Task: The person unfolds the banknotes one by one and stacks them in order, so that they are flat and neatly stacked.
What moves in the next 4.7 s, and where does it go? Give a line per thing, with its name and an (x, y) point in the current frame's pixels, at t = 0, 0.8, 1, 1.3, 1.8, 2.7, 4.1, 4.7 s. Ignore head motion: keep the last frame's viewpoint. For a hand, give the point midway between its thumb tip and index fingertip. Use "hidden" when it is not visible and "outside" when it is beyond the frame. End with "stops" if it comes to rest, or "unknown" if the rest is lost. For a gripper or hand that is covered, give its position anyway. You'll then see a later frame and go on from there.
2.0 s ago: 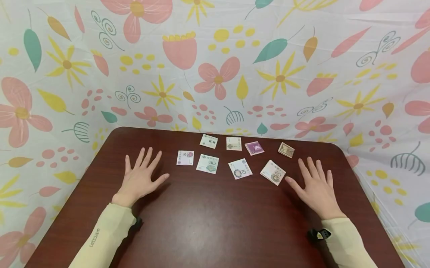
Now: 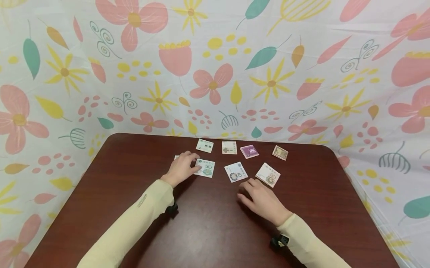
green 50 banknote: (206, 168) (205, 169) (205, 170) (205, 170) (204, 173) (212, 189) (224, 204) (225, 201)
left hand: (207, 163) (207, 164) (207, 165) (208, 165) (206, 166) (212, 180) (215, 192) (213, 195)

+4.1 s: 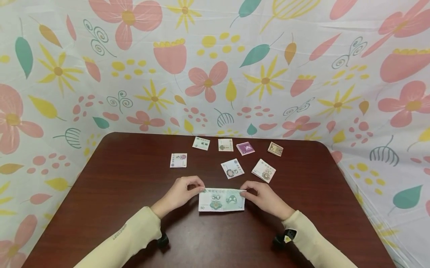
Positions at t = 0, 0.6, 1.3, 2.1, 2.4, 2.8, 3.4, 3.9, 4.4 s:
right hand: (247, 194) (246, 192) (246, 192) (255, 182) (276, 170) (278, 171) (276, 173) (276, 170) (277, 167)

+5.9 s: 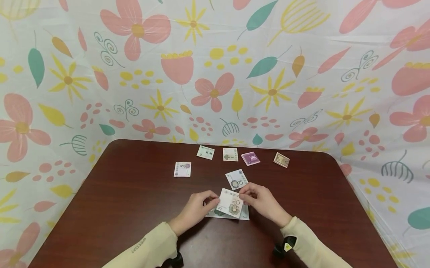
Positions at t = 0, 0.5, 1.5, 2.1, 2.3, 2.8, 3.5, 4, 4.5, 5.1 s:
left hand: (226, 202) (227, 202) (227, 195) (228, 197) (227, 197) (228, 198) (216, 197) (214, 197) (214, 209) (215, 207)
right hand: (247, 197) (246, 198) (247, 190) (249, 186) (253, 186) (249, 195) (259, 198) (254, 200) (252, 213) (251, 209)

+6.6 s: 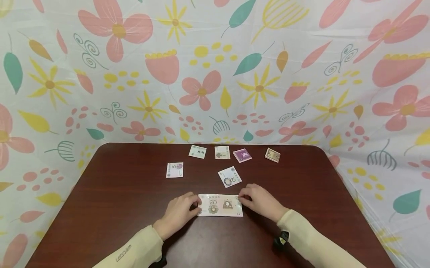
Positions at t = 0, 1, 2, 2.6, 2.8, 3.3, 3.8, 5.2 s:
blue 10 banknote: (230, 177) (228, 177) (239, 179) (233, 188) (230, 192) (220, 197) (218, 197) (215, 193)
left hand: (207, 208) (207, 209) (207, 208) (207, 206) (209, 205) (215, 197) (214, 195) (212, 192)
right hand: (246, 198) (243, 179) (258, 176) (252, 183) (248, 186) (239, 191) (236, 189) (232, 185)

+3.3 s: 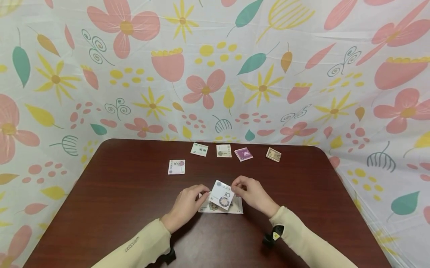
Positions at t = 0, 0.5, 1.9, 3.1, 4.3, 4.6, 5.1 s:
blue 10 banknote: (222, 194) (220, 194) (217, 190) (216, 186) stops
left hand: (216, 194) (216, 193) (214, 190) (213, 187) (215, 186) (211, 186) (205, 186)
right hand: (240, 189) (237, 187) (234, 183) (232, 180) (236, 181) (237, 183) (244, 181)

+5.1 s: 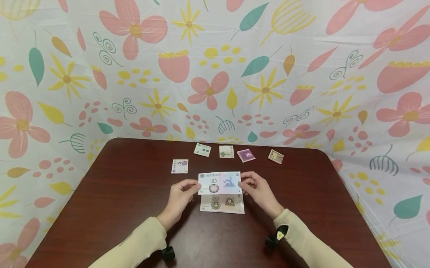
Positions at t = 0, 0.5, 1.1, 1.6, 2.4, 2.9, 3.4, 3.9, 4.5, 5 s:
blue 10 banknote: (220, 183) (221, 186) (223, 201) stops
left hand: (207, 185) (208, 188) (211, 204) (211, 202) (213, 202) (211, 202) (207, 198) (186, 175) (180, 170) (178, 168)
right hand: (246, 181) (246, 188) (245, 205) stops

